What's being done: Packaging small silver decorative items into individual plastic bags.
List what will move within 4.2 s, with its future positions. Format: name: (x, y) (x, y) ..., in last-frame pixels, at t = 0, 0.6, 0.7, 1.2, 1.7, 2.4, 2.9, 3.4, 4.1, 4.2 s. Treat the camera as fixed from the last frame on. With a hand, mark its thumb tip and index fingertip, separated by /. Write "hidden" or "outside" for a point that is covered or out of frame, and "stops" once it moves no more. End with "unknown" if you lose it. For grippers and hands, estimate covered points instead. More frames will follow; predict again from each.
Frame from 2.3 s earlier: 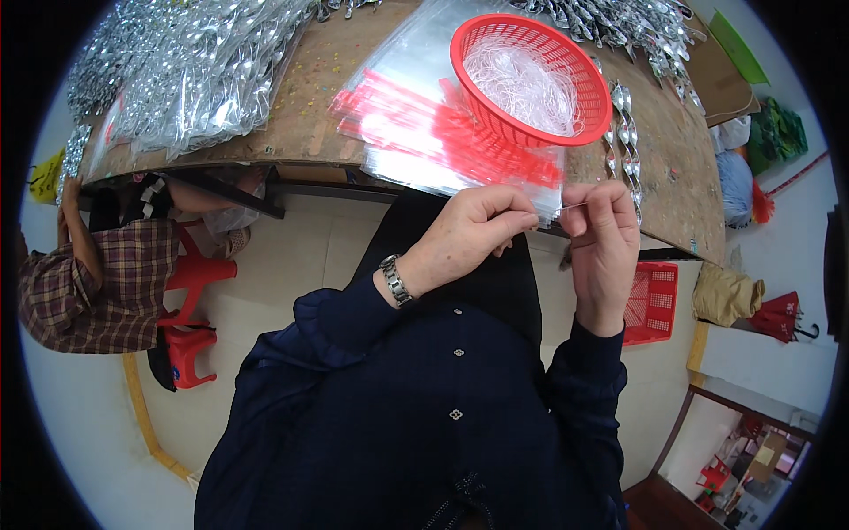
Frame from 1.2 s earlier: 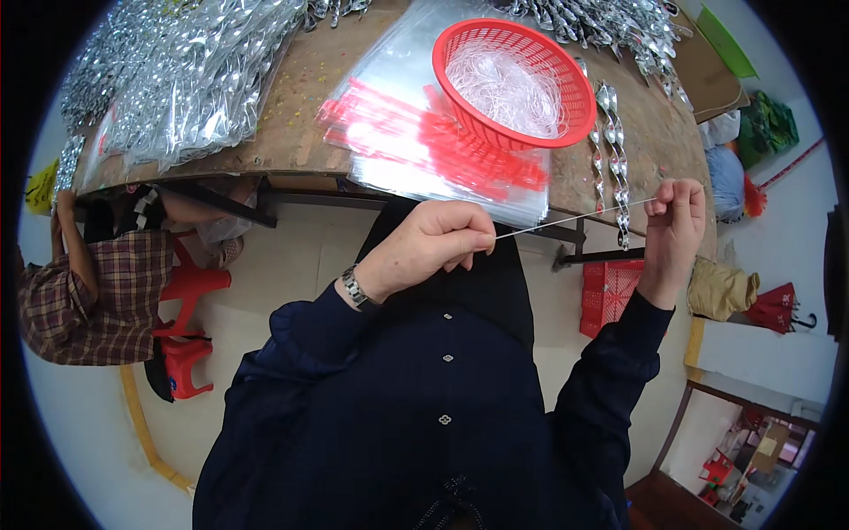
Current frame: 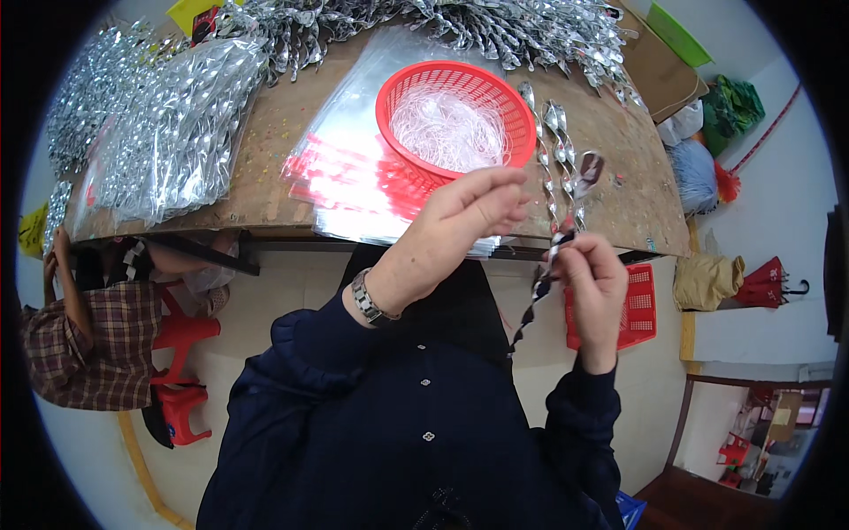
twisted silver rod: (554, 249) (573, 180) (569, 178) (553, 184) (555, 183) hidden hidden hidden hidden hidden
left hand: (506, 190)/(525, 181) (471, 249)/(488, 244) (470, 252)/(487, 247) (469, 262)/(482, 257) (463, 268)/(477, 264) (435, 241)/(451, 233) (341, 105)/(343, 96) (311, 19)/(314, 34) (313, 43)/(316, 50) (312, 48)/(315, 55)
right hand: (566, 250)/(563, 250) (576, 134)/(578, 145) (569, 129)/(572, 140) (555, 134)/(565, 139) (548, 156)/(556, 156) (540, 153)/(550, 160) (554, 162)/(565, 167) (562, 175)/(573, 178) (518, 229)/(524, 229) (517, 230)/(523, 229)

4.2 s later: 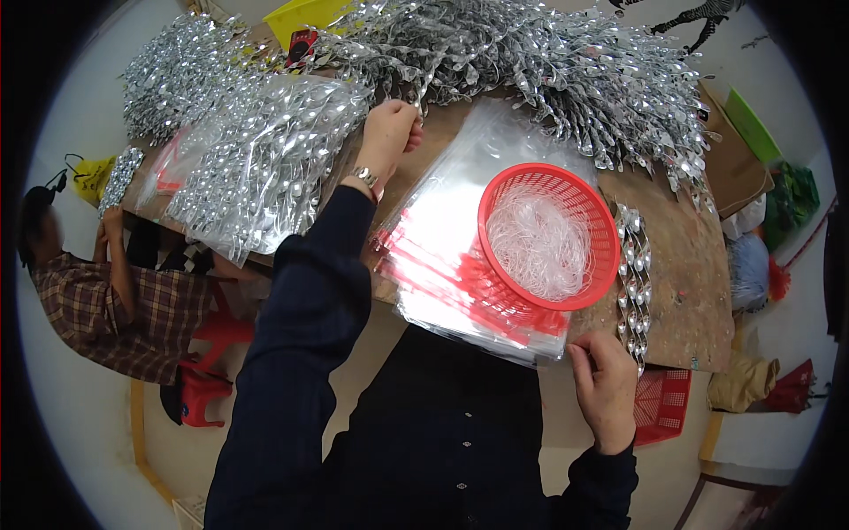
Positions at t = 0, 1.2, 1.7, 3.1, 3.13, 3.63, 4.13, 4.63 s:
twisted silver rod: (419, 95) (386, 43) (414, 35) (413, 311) (414, 315) (452, 302) (469, 310) (495, 304)
thin white string: hidden hidden hidden hidden hidden hidden (542, 247) (553, 287)
left hand: (414, 111)/(417, 119) (386, 51)/(376, 56) (416, 47)/(405, 52) (394, 259)/(414, 252) (401, 261)/(419, 254) (472, 279)/(488, 282) (497, 285)/(512, 280) (530, 303)/(540, 280)
right hand: (579, 348)/(585, 348) (562, 363)/(569, 363) (555, 368)/(560, 365) (526, 412)/(509, 408) (544, 396)/(528, 392) (552, 236)/(555, 225) (566, 245)/(566, 246) (574, 288)/(571, 282)

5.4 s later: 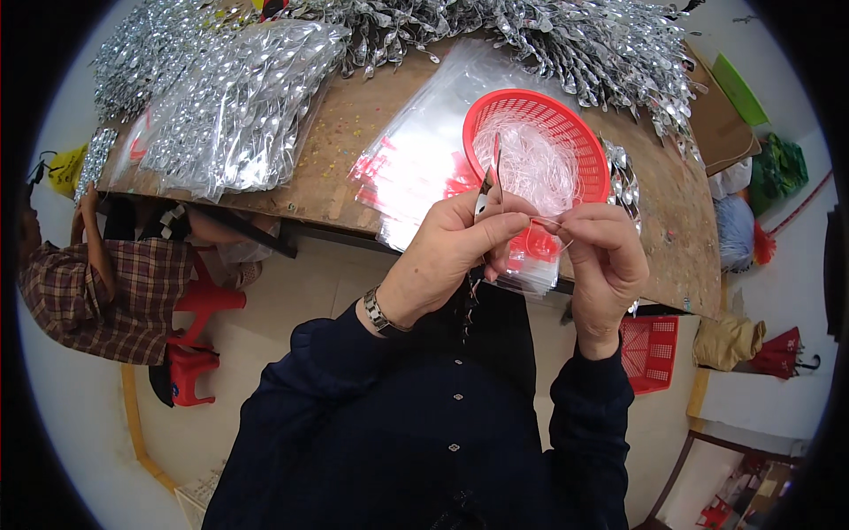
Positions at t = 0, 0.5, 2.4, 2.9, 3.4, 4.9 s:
twisted silver rod: (479, 238) (476, 227) (522, 235) (523, 236) (521, 236) (528, 283)
thin white string: (550, 224) (536, 223) (551, 239) (552, 240) (549, 241) (533, 265)
left hand: (512, 219)/(528, 215) (509, 222)/(513, 227) (510, 244)/(528, 238) (515, 248)/(527, 248) (507, 251)/(526, 244) (510, 282)/(527, 271)

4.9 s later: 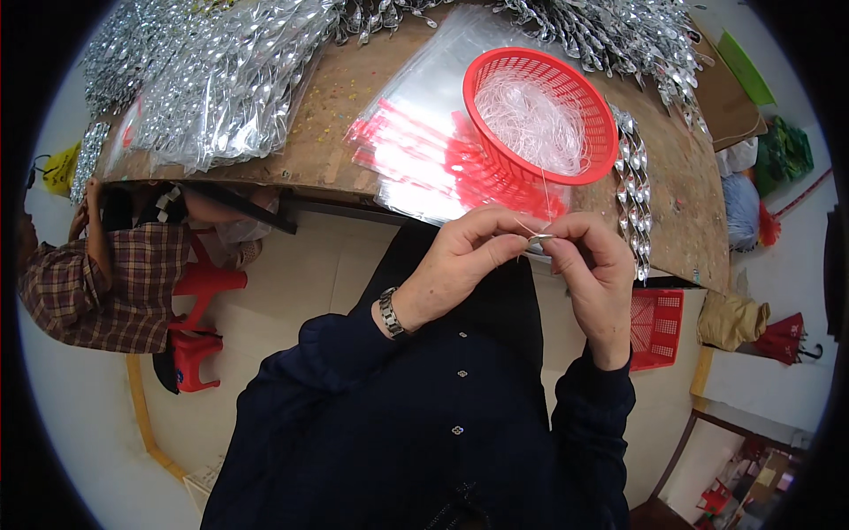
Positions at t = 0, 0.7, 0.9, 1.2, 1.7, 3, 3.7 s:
twisted silver rod: (536, 244) (514, 266) (515, 273) (506, 257) (484, 240) hidden hidden
thin white string: (541, 225) (519, 254) (513, 264) (521, 265) (506, 271) (565, 275) (568, 235)
left hand: (518, 243)/(535, 231) (509, 249)/(510, 256) (496, 232)/(502, 239) (477, 200)/(488, 204) (466, 178)/(476, 184) (489, 184)/(500, 181) (521, 220)/(534, 190)
right hand: (553, 239)/(551, 234) (526, 278)/(529, 261) (538, 284)/(535, 258) (564, 292)/(553, 264) (549, 325)/(530, 325) (568, 251)/(570, 248) (544, 232)/(537, 224)

